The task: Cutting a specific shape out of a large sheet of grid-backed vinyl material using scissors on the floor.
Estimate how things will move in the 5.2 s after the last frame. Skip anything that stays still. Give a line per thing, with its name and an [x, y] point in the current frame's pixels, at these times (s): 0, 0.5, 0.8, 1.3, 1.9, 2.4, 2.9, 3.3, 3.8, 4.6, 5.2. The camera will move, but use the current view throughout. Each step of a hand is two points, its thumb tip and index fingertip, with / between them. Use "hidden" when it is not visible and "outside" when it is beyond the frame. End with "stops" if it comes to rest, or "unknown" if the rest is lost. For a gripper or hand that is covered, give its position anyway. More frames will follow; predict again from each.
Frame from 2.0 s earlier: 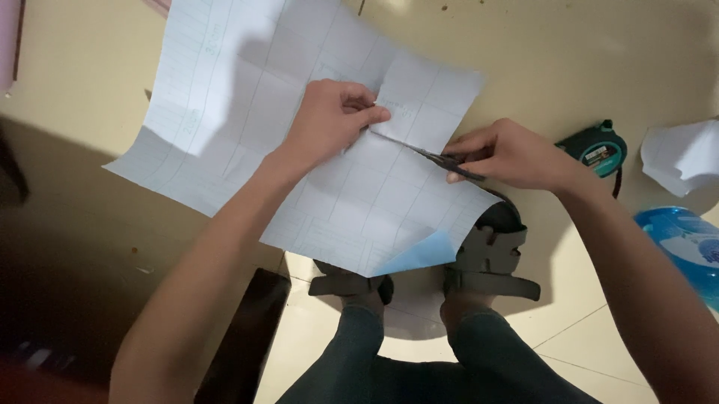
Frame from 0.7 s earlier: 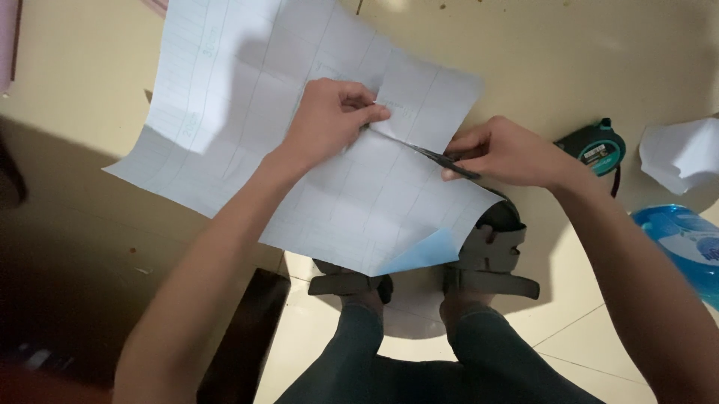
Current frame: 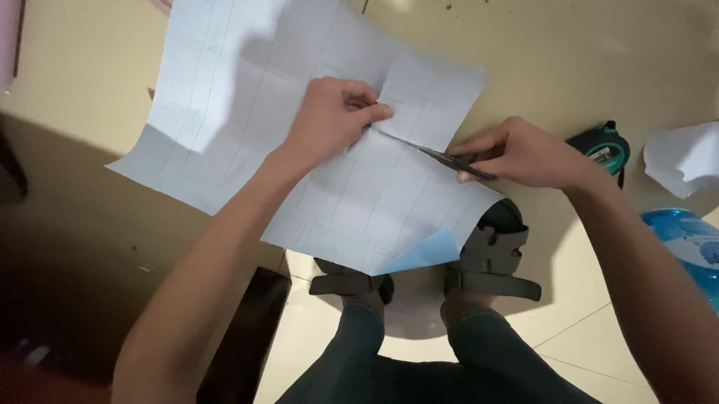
large grid-backed blue vinyl sheet: [292, 117] [294, 118] [294, 119] [292, 117] [299, 92] stops
black-handled scissors: [443, 157] [439, 159] [436, 159] [434, 159] [457, 163] [454, 164] [436, 160] [435, 162] [431, 160] [435, 161] [439, 160]
left hand: [391, 108]/[379, 122] [394, 110]/[384, 111] [393, 111]/[384, 111] [392, 115]/[383, 115] [405, 101]/[387, 108] [403, 92]/[397, 101] stops
right hand: [459, 179]/[441, 157] [444, 179]/[435, 153] [443, 180]/[433, 156] [439, 175]/[436, 160] [474, 188]/[462, 161] [467, 187]/[454, 159] [444, 178]/[438, 159] [439, 177]/[432, 160] [434, 173]/[425, 172] [442, 182]/[429, 162] [448, 182]/[437, 160]

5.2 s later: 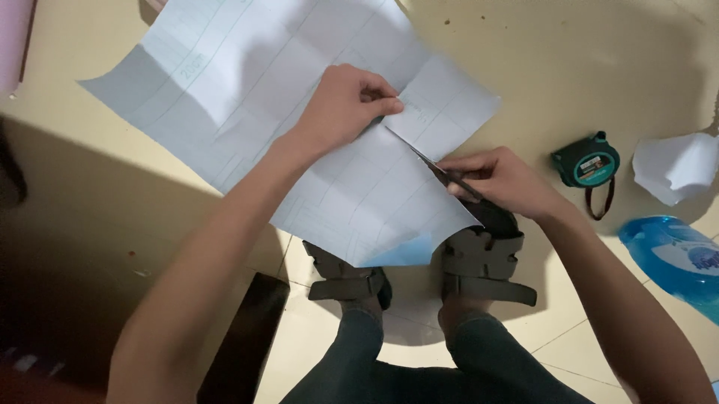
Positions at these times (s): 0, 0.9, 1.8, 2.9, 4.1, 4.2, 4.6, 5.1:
black-handled scissors: [437, 168] [433, 165] [432, 166] [427, 167] [465, 218] [462, 218] [453, 204] [429, 191]
left hand: [403, 105]/[400, 108] [403, 105]/[400, 106] [402, 105]/[399, 105] [399, 106]/[401, 102] [341, 198]/[397, 175] [349, 188]/[393, 168] [360, 130]/[364, 105] [374, 140]/[373, 138]
right hand: [446, 189]/[435, 168] [444, 186]/[432, 165] [439, 183]/[427, 162] [427, 183]/[421, 162] [491, 248]/[469, 222] [476, 246]/[458, 213] [453, 216]/[441, 192] [435, 208]/[423, 185]

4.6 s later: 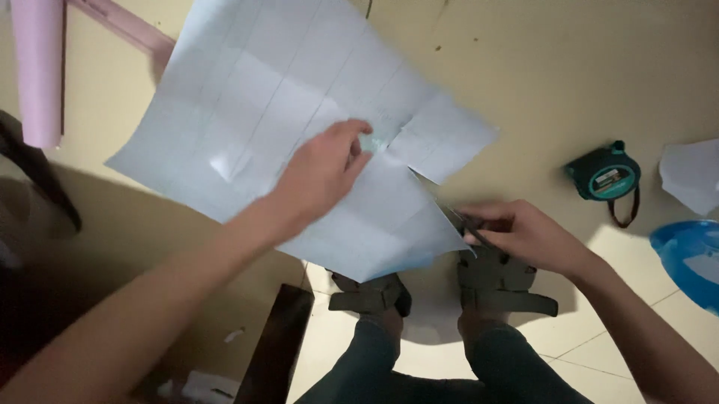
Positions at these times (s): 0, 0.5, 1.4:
large grid-backed blue vinyl sheet: [298, 129] [301, 137] [325, 122]
black-handled scissors: [463, 223] [439, 210] [450, 196]
left hand: [365, 157]/[368, 131] [379, 165]/[379, 162] [277, 206]/[213, 206]
right hand: [463, 236]/[451, 210] [445, 229]/[433, 203] [453, 222]/[435, 199]

